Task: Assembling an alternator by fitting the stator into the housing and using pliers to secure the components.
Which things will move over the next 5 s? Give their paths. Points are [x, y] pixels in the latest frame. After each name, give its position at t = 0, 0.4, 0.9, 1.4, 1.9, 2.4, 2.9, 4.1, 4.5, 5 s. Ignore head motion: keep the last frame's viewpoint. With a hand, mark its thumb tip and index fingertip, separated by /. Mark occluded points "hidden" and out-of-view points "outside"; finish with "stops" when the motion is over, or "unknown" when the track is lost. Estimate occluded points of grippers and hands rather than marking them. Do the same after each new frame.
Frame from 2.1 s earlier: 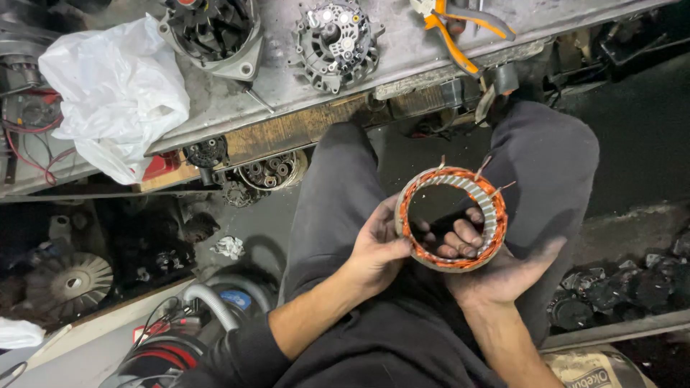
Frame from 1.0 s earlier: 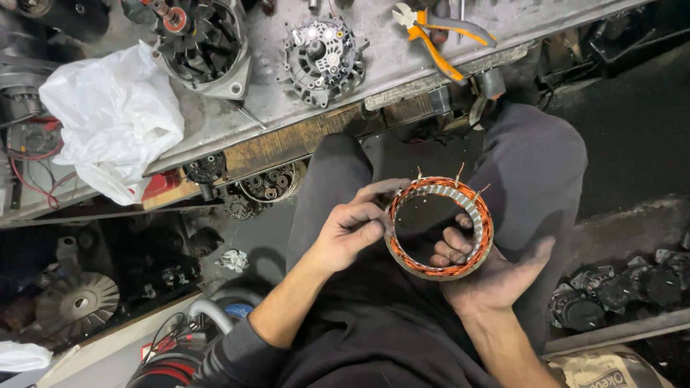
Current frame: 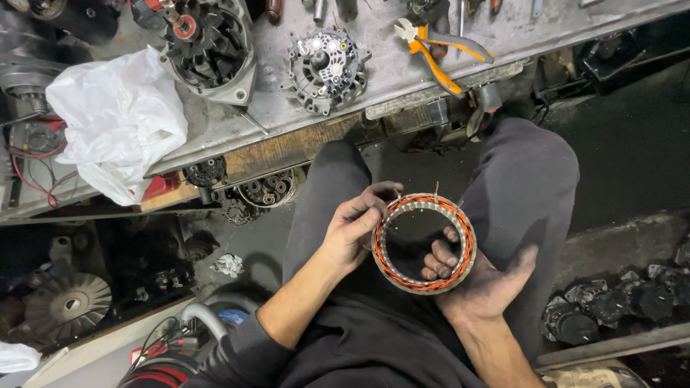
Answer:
left hand: [376, 212]/[384, 220] [366, 205]/[375, 215] [363, 194]/[390, 189] [386, 203]/[393, 207] [374, 207]/[384, 210] [366, 196]/[381, 198] [375, 217]/[380, 214] [365, 230]/[378, 236] [376, 232]/[382, 235] [371, 234]/[380, 239]

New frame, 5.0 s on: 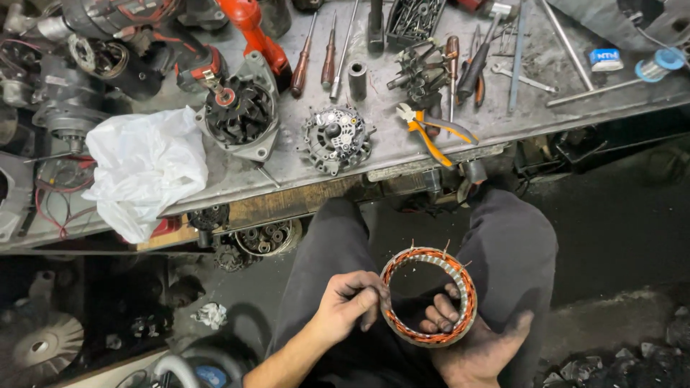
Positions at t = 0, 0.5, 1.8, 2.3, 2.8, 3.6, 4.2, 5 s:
copper-wound stator ring: [428, 297] [430, 299] [436, 298] [439, 300] [446, 285] [550, 275] [556, 268] [551, 276]
left hand: [373, 291]/[382, 297] [380, 291]/[388, 292] [385, 296]/[407, 278] [393, 304]/[409, 280] [415, 306]/[420, 266] [526, 256]/[540, 216] [559, 270]/[569, 223] [544, 260]/[570, 237]
right hand: [533, 315]/[448, 289] [533, 317]/[451, 295] [539, 323]/[463, 305] [535, 318]/[462, 306] [535, 319]/[462, 281] [534, 302]/[600, 279] [559, 283]/[593, 245] [567, 284]/[581, 244]

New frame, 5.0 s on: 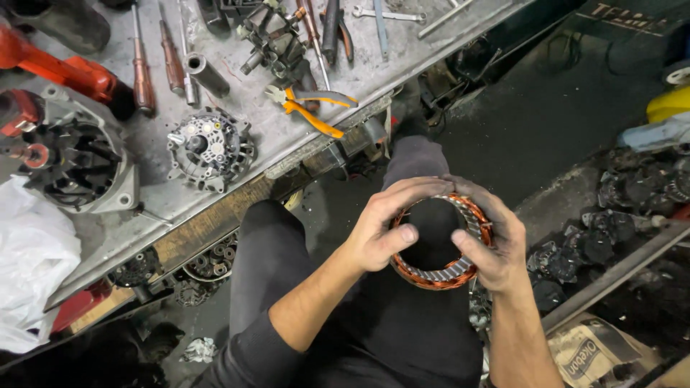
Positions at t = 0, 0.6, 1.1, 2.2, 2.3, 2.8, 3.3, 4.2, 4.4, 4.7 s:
copper-wound stator ring: [438, 237] [436, 237] [435, 239] [436, 236] [438, 236] [432, 232] [425, 233] [361, 312] [343, 321] [334, 327]
left hand: [414, 236]/[442, 190] [429, 214]/[445, 189] [426, 203]/[430, 184] [396, 210]/[404, 212] [397, 209]/[404, 211] [398, 235]/[403, 187] [387, 199]/[395, 180] [350, 249]/[378, 247] [343, 254]/[360, 270] [339, 261]/[353, 279]
right hand: [457, 235]/[459, 189] [461, 238]/[459, 190] [458, 239]/[456, 192] [465, 237]/[461, 189] [466, 237]/[462, 189] [474, 219]/[462, 187] [469, 229]/[455, 186] outside outside/[330, 383] outside

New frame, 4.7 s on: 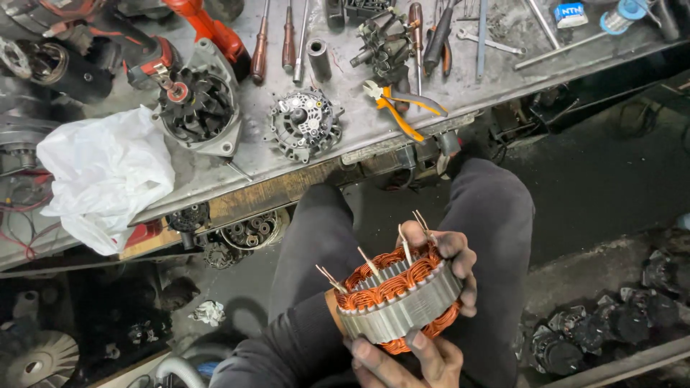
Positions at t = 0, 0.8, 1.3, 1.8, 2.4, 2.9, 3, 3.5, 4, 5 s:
copper-wound stator ring: [399, 299] [397, 290] [489, 269] [516, 265] [505, 268] [597, 374] [586, 378] [576, 387] outside outside
silver perforated alternator rear housing: [304, 124] [304, 124] [304, 124] [304, 124] [308, 122] [482, 252] [481, 259] [468, 257] [503, 311] [490, 358]
left hand: [420, 240]/[440, 256] [422, 242]/[444, 253] [444, 235]/[465, 211] [427, 216]/[429, 193] [285, 104]/[280, 99] [457, 213]/[481, 218] [454, 210]/[487, 223] [455, 240]/[473, 221] [499, 284]/[498, 258] [515, 337]/[497, 300]
right hand: [361, 354]/[357, 353] [392, 368]/[388, 340] [540, 335]/[514, 241] [542, 289]/[508, 256] [516, 260]/[483, 241] [615, 383]/[587, 328] outside/[588, 365] outside outside/[487, 360] outside/[588, 308]

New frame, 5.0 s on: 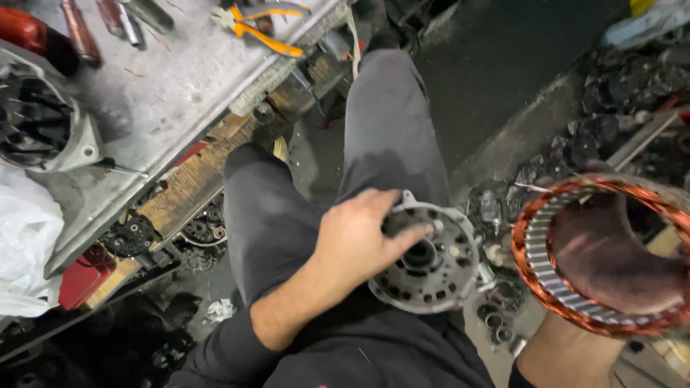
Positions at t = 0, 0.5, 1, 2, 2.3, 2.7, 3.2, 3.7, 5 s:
copper-wound stator ring: [606, 257] [557, 267] [425, 324] [453, 343] [447, 337] [446, 345] [448, 355] [447, 323] [438, 297]
left hand: [427, 229]/[405, 200] outside/[506, 312] [355, 308]/[390, 216] [403, 363]/[418, 265] [402, 364]/[417, 265] [409, 381]/[428, 259] [386, 371]/[414, 266] [406, 342]/[424, 251] [389, 293]/[414, 228]
right hand: [518, 243]/[479, 169] [542, 276]/[518, 166] outside/[496, 238] outside/[507, 271] outside/[506, 272] [512, 354]/[489, 280] outside/[502, 283] [500, 355]/[496, 270] [502, 344]/[494, 261]

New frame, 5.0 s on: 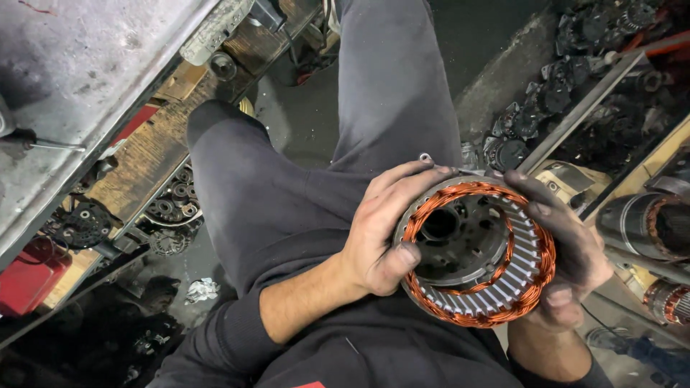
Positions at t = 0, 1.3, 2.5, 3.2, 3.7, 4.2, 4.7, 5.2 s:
copper-wound stator ring: [474, 251] [476, 248] [473, 242] [473, 236] [475, 236] [473, 234] [477, 233] [480, 233]
silver perforated alternator rear housing: [448, 223] [448, 223] [448, 223] [448, 223] [448, 223] [452, 212] stops
left hand: [417, 253]/[435, 174] [421, 240]/[438, 175] [433, 241]/[428, 172] [436, 241]/[422, 172] [445, 236]/[424, 172] [425, 236]/[431, 174] [443, 219]/[435, 167] [452, 226]/[440, 169]
right hand: [564, 297]/[536, 202] [557, 276]/[547, 234] [536, 265]/[535, 227] [540, 257]/[535, 227] [541, 258]/[538, 235] [537, 263]/[536, 239] [541, 252]/[541, 231] [546, 256]/[547, 232]

